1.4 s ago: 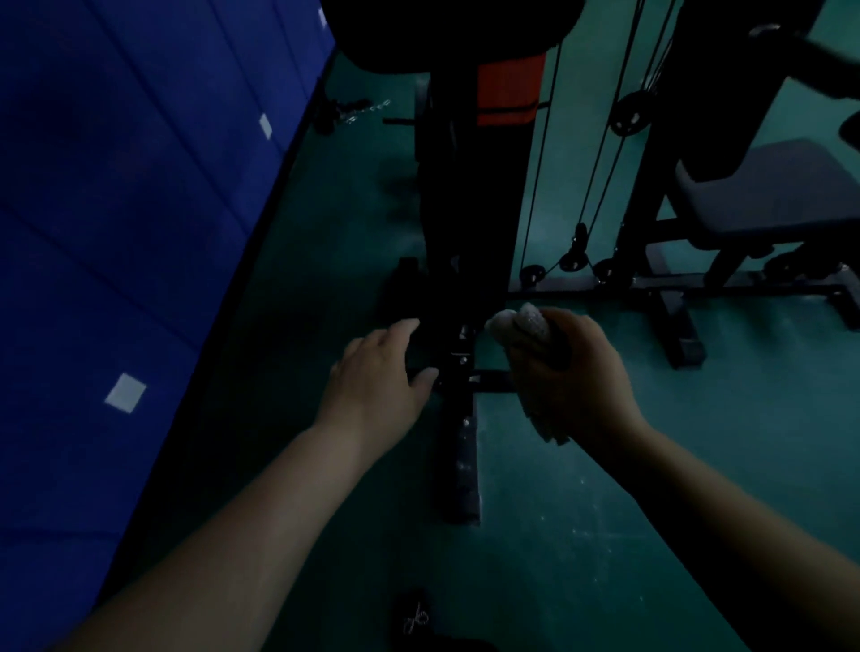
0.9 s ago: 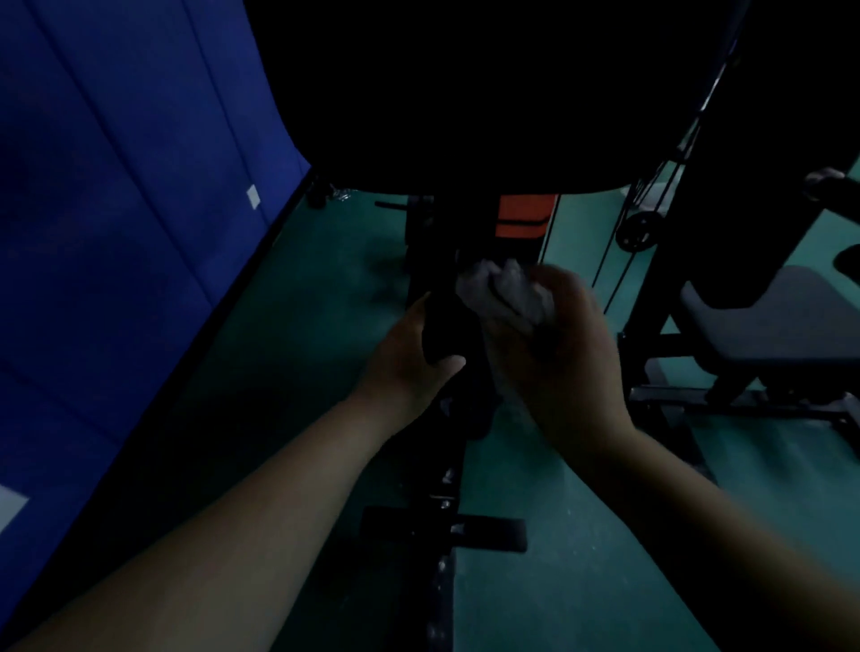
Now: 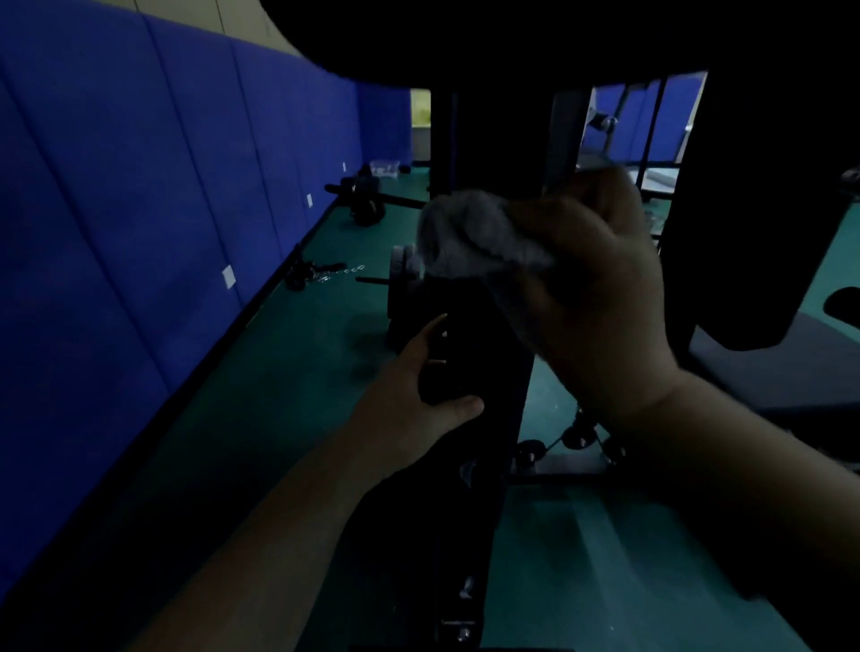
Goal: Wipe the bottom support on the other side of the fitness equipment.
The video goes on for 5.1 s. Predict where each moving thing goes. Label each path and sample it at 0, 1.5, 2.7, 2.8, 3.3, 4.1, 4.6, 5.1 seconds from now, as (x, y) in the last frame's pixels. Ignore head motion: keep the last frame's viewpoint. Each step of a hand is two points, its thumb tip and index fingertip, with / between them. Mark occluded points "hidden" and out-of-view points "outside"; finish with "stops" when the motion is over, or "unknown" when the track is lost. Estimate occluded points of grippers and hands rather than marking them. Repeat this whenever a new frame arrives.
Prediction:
small grey cleaning cloth: (477, 239) (461, 496) (450, 612) (447, 632) (473, 636) outside outside (530, 650)
left hand: (483, 404)/(457, 323) (468, 560)/(455, 508) outside/(392, 631) outside/(393, 632) outside/(394, 630) outside/(387, 626) outside/(388, 628) outside/(387, 627)
right hand: (491, 260)/(507, 219) (476, 504)/(479, 473) (458, 614)/(455, 592) (457, 634)/(453, 606) (475, 645)/(478, 613) outside/(446, 638) outside/(461, 642) outside/(531, 631)

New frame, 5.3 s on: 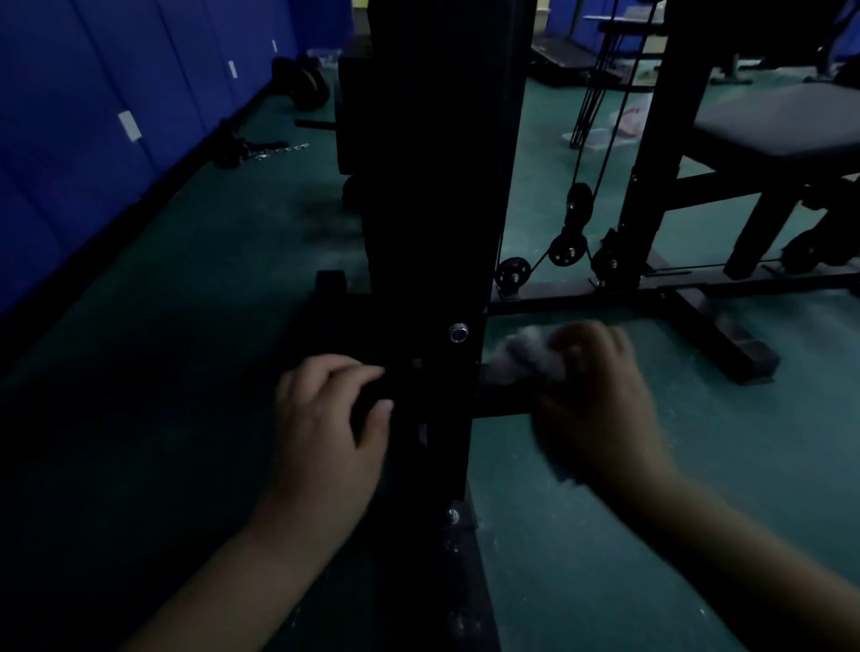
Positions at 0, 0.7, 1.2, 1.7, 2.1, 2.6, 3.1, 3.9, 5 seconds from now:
small grey cleaning cloth: (527, 363) (397, 370) (367, 381) (328, 391) (321, 391) (325, 395) (377, 383) (409, 520) (468, 616)
left hand: (389, 393)/(380, 367) (390, 360)/(382, 333) (389, 389)/(385, 368) (336, 379)/(338, 358) (322, 383)/(324, 359) (318, 387)/(326, 366) (381, 389)/(379, 367) (407, 517)/(405, 473) (475, 623)/(485, 593)
right hand: (534, 377)/(547, 350) (477, 420)/(500, 345) (469, 425)/(484, 359) (470, 425)/(483, 362) (466, 422)/(487, 362) (468, 424)/(488, 355) (476, 420)/(485, 350) (514, 514)/(504, 474) outside

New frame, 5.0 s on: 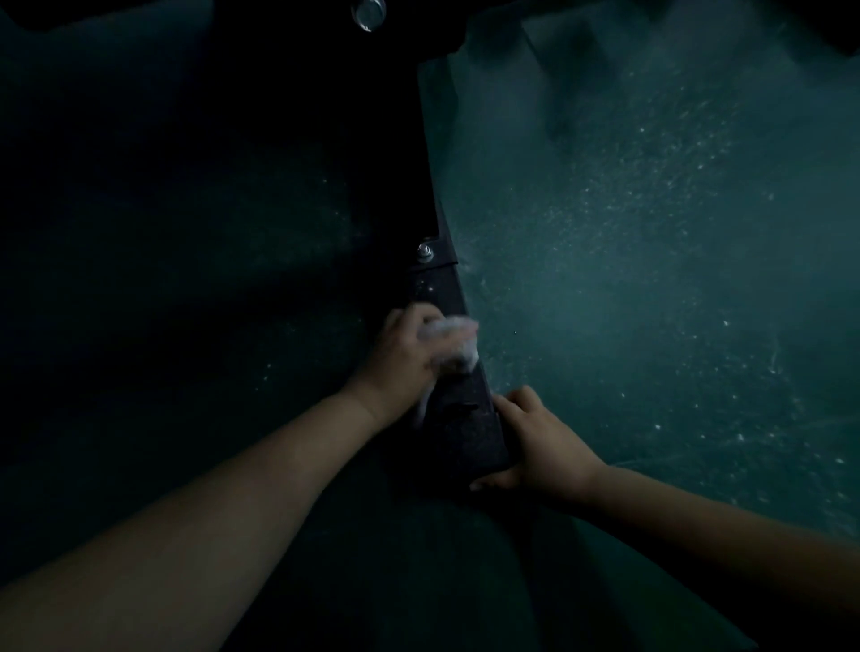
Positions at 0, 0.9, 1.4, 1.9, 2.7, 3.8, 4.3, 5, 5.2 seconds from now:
small grey cleaning cloth: (447, 347) (430, 286) (442, 315) (428, 408) (493, 431) (414, 342) (427, 338) (436, 281) (425, 310)
left hand: (455, 351)/(468, 325) (425, 298)/(438, 264) (458, 313)/(446, 286) (421, 403)/(421, 363) (492, 444)/(496, 410) (406, 328)/(396, 303) (429, 339)/(411, 303) (431, 282)/(417, 266) (421, 311)/(408, 296)
right hand: (470, 490)/(474, 388) (470, 491)/(476, 363) (477, 487)/(483, 402) (479, 487)/(484, 401) (485, 485)/(487, 406) (484, 372)/(483, 364) (469, 349)/(464, 332) (466, 352)/(468, 344) (466, 350)/(471, 350)

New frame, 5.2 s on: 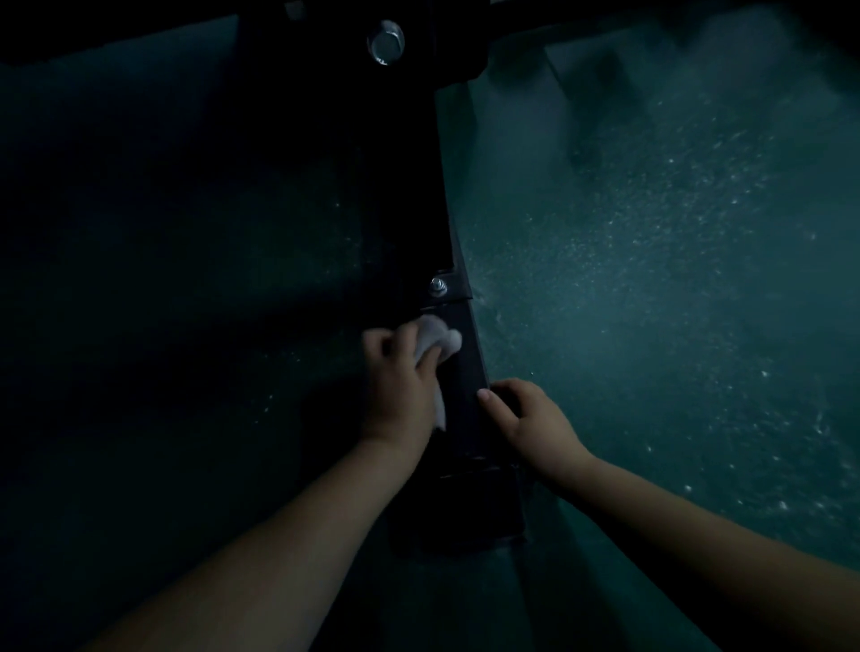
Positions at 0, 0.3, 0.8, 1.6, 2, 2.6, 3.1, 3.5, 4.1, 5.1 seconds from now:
small grey cleaning cloth: (434, 347) (460, 374) (403, 299) (443, 328) (524, 276) (455, 266) (465, 318) (479, 378) (386, 317) (399, 279)
left hand: (430, 347)/(417, 330) (456, 393)/(461, 355) (400, 293)/(385, 284) (435, 322)/(433, 320) (442, 351)/(402, 312) (443, 367)/(407, 356) (450, 400)/(426, 398) (447, 400)/(419, 390) (373, 306)/(351, 298) (388, 273)/(395, 259)
right hand: (477, 391)/(482, 389) (474, 391)/(479, 393) (476, 391)/(481, 392) (483, 331)/(461, 333) (526, 262)/(539, 261) (467, 271)/(453, 260) (461, 325)/(475, 329) (489, 391)/(495, 386) (465, 329)/(469, 302) (463, 382)/(471, 342)

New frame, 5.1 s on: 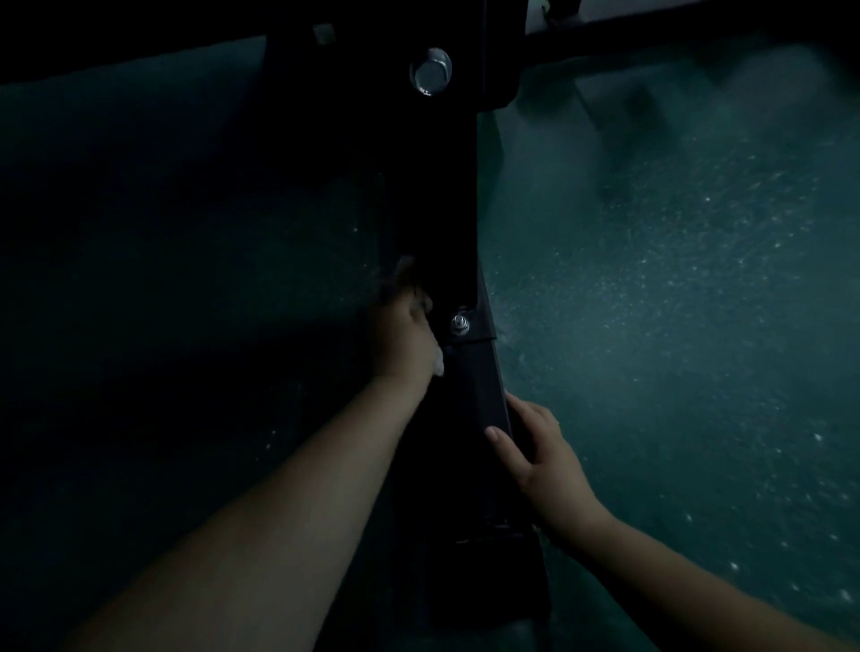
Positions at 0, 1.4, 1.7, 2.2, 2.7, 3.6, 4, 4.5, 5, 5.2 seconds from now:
small grey cleaning cloth: (419, 312) (442, 317) (461, 310) (456, 245) (464, 310) (477, 315) (482, 321) (445, 371) (428, 479) (441, 418)
left hand: (407, 305)/(415, 290) (425, 332)/(430, 309) (466, 322)/(466, 304) (423, 280)/(452, 246) (468, 332)/(474, 303) (479, 337)/(489, 312) (472, 327)/(488, 321) (429, 392)/(439, 343) (427, 466)/(429, 487) (441, 416)/(422, 369)
right hand: (485, 431)/(495, 385) (486, 430)/(499, 403) stops

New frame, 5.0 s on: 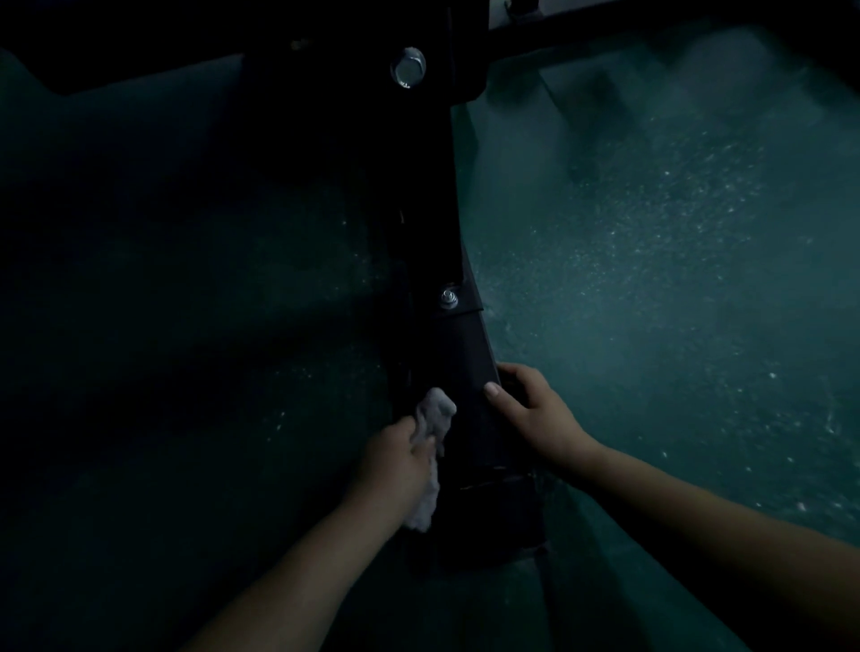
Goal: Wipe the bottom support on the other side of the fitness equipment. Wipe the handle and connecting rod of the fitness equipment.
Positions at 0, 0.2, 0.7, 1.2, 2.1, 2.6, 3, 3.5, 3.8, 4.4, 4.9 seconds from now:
small grey cleaning cloth: (430, 441) (438, 385) (344, 536) hidden hidden hidden hidden hidden hidden hidden hidden
left hand: (428, 430)/(432, 448) (438, 383)/(417, 343) (346, 537)/(305, 472) unknown
right hand: (484, 386)/(488, 370) (486, 386)/(488, 371) (586, 474)/(574, 426) unknown

